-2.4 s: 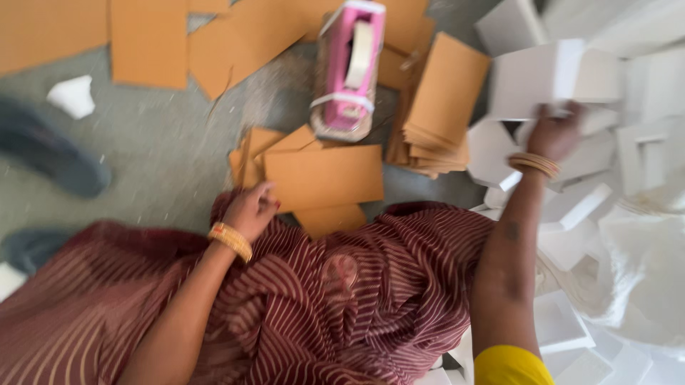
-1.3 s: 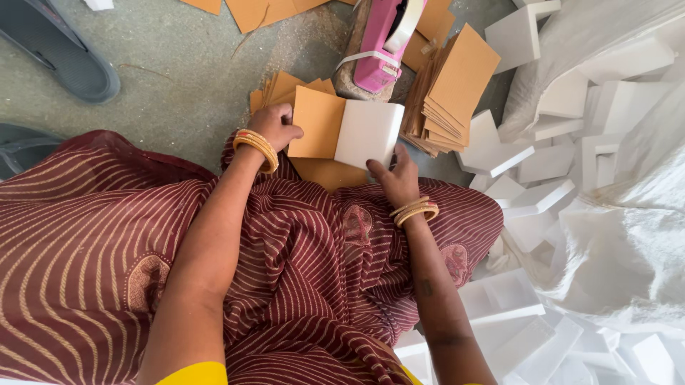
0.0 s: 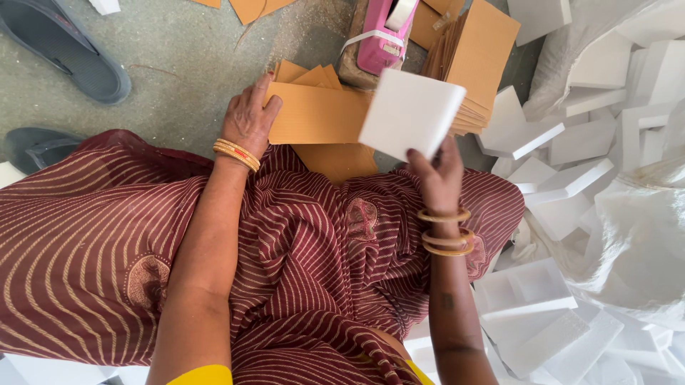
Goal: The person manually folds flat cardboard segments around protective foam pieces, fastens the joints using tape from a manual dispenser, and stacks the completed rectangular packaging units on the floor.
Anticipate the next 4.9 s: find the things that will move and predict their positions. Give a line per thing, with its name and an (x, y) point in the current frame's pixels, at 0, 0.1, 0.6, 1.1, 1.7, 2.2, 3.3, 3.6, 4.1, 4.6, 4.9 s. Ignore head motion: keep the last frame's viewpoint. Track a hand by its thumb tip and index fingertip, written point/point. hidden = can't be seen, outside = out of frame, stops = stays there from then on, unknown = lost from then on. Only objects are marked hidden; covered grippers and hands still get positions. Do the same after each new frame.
white L-shaped foam piece: (411, 115) (395, 113) (359, 114) (356, 105) (354, 109) (353, 109) (332, 121) (335, 119) (337, 115) (345, 121) (356, 121)
brown cardboard sheet: (318, 114) (312, 114) (299, 109) (298, 113) (297, 112) (326, 109) hidden hidden hidden hidden hidden
left hand: (267, 111)/(272, 102) (265, 113)/(270, 102) (257, 131)/(277, 86) (264, 143)/(282, 89) (272, 138)/(283, 89) (331, 141)/(319, 71) (313, 127)/(288, 93) (306, 127)/(281, 94) (301, 120)/(286, 88) (331, 110)/(352, 82) (335, 109)/(354, 81)
right hand: (413, 151)/(425, 139) (399, 148)/(411, 135) (363, 144)/(378, 128) (362, 126)/(379, 116) (355, 135)/(379, 124) (331, 144)/(351, 127) (382, 117)/(374, 117) (378, 120)/(375, 117) (370, 139)/(370, 132) (334, 162)/(344, 173) (371, 122)/(394, 95)

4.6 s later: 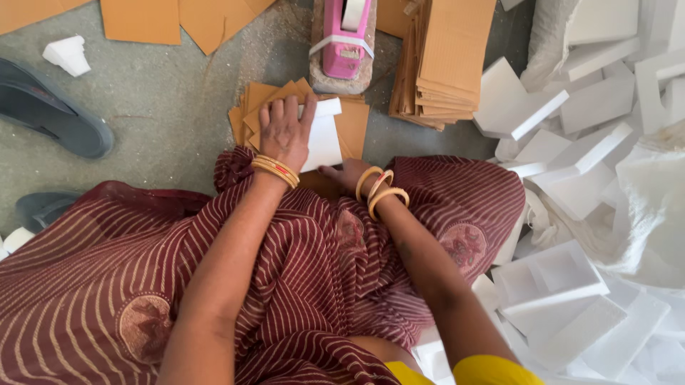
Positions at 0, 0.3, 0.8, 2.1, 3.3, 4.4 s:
white L-shaped foam piece: (319, 130) (322, 132) (324, 130) (318, 127) (321, 107) (309, 106)
brown cardboard sheet: (455, 40) (455, 40) (455, 40) (465, 46) (315, 153) (309, 142)
left hand: (296, 125)/(309, 94) (299, 123)/(310, 93) (297, 121)/(303, 97) (295, 116)/(305, 93) (309, 135)/(306, 97) (298, 121)/(288, 96)
right hand: (320, 171)/(335, 180) (337, 131)/(356, 99) (340, 120)/(338, 90) (514, 32)/(523, 14) (325, 129)/(332, 100) (323, 119)/(334, 91)

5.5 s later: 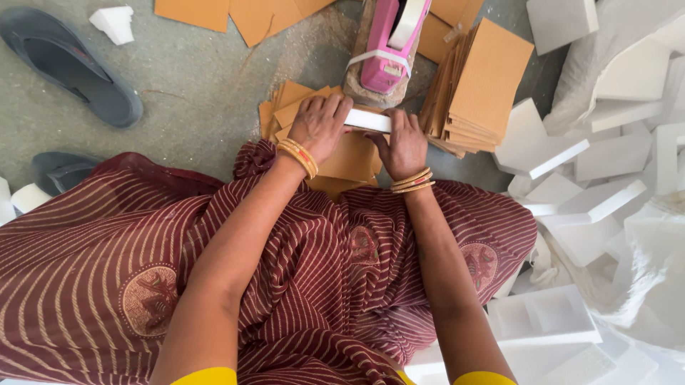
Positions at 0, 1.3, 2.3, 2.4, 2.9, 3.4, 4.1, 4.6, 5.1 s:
white L-shaped foam piece: (366, 121) (373, 123) (376, 120) (376, 120) (372, 122) (366, 133) (353, 114) (359, 123) (357, 126)
left hand: (349, 129)/(347, 99) (358, 130)/(359, 106) (356, 128)/(359, 103) (353, 127)/(360, 103) (331, 130)/(358, 103) (336, 132)/(353, 112) (329, 122)/(321, 98) (350, 172)/(344, 183) (348, 134)/(356, 100)
right hand: (365, 133)/(386, 115) (410, 54)/(399, 64) (363, 133)/(368, 144) (360, 137)/(370, 145) (390, 99)/(410, 70) (371, 114)/(402, 77) (393, 122)/(374, 132) (367, 144)/(375, 109) (360, 141)/(361, 111)

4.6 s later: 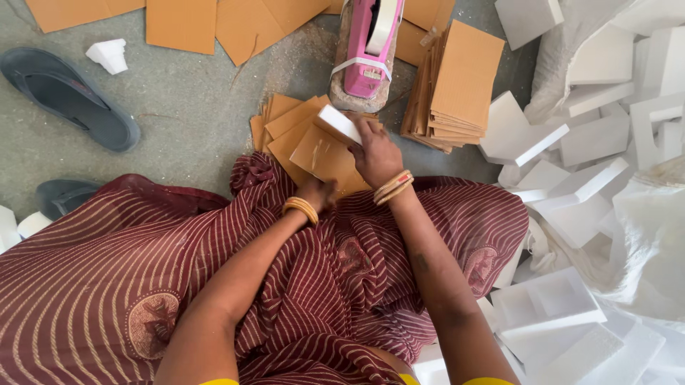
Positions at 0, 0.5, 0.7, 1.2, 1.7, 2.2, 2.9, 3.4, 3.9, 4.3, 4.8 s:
white L-shaped foam piece: (338, 126) (337, 129) (349, 132) (348, 128) (350, 125) (358, 126) (362, 128) (363, 127) (380, 131) (385, 136) (365, 100)
brown cardboard sheet: (323, 153) (331, 164) (335, 163) (333, 161) (337, 157) (333, 162) (337, 162) (349, 164) (368, 165) (367, 163) (375, 138)
left hand: (338, 176)/(334, 187) (329, 138)/(333, 104) (335, 139)/(331, 113) (332, 137)/(330, 105) (328, 132)/(331, 111) (334, 132)/(337, 112) (328, 133)/(345, 110) (347, 118)/(344, 110) (355, 129)/(368, 113) (348, 137)/(368, 115) (338, 123)/(325, 114)
right hand: (348, 146)/(352, 111) (341, 144)/(338, 114) (346, 146)/(366, 103) (344, 140)/(358, 118) (400, 70)/(392, 73) (348, 150)/(347, 149) (352, 148)/(364, 154) (361, 99)/(371, 60) (376, 108)/(390, 70) (373, 116)/(379, 101) (407, 99)/(384, 104)

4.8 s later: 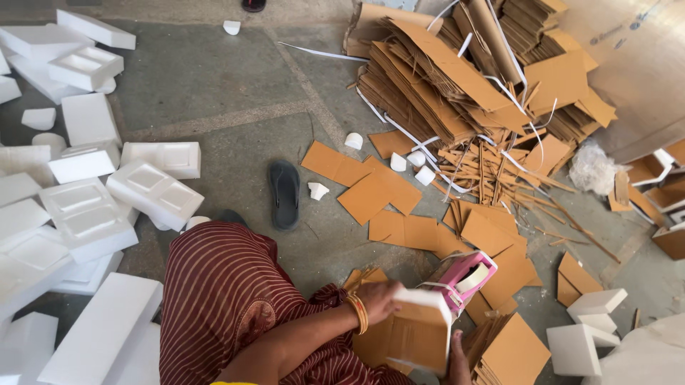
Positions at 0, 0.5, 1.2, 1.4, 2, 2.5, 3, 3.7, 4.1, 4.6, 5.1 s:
brown cardboard sheet: (417, 337) (391, 337) (390, 335) (389, 333) (387, 334) (391, 335) (394, 330) (396, 322) (401, 319) (397, 323) (404, 323)
left hand: (398, 307)/(394, 295) (407, 323)/(408, 287) (400, 300)/(410, 283) (398, 303)/(411, 281) (399, 299)/(413, 279) (398, 299)/(414, 277) (400, 292)/(414, 269) (396, 296)/(408, 277) (404, 297)/(416, 273) stops
right hand: (454, 328)/(433, 322) (417, 333)/(429, 313) (408, 320)/(423, 305) (408, 318)/(424, 303) (409, 316)/(424, 305) (416, 316)/(426, 303) (419, 313)/(429, 301) (462, 289)/(455, 296) (426, 311)/(422, 314) (409, 313)/(404, 315) (428, 334)/(433, 337)

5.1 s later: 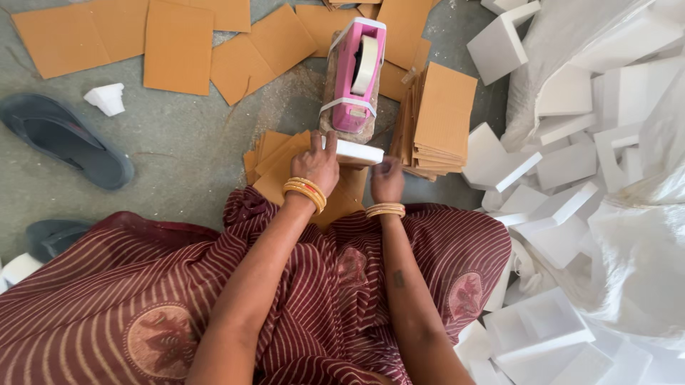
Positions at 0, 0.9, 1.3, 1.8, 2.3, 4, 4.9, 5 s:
white L-shaped foam piece: (356, 152) (360, 178) (345, 159) (343, 169) (328, 192) hidden hidden hidden
brown cardboard sheet: (346, 187) (348, 196) (341, 190) (342, 175) (327, 195) hidden hidden hidden
white L-shaped foam piece: hidden hidden hidden (515, 167) (515, 167) (515, 167) (544, 145) (568, 133)
left hand: (331, 160)/(328, 130) (338, 178)/(343, 155) (326, 170)/(318, 148) (315, 173)/(310, 162) (332, 187)/(300, 152) (315, 192)/(303, 175) (310, 188)/(301, 156) (306, 181)/(292, 159)
right hand: (377, 165)/(383, 163) (363, 164)/(377, 134) (384, 148)/(372, 140) (363, 166)/(364, 144) (342, 182)/(343, 160) unknown

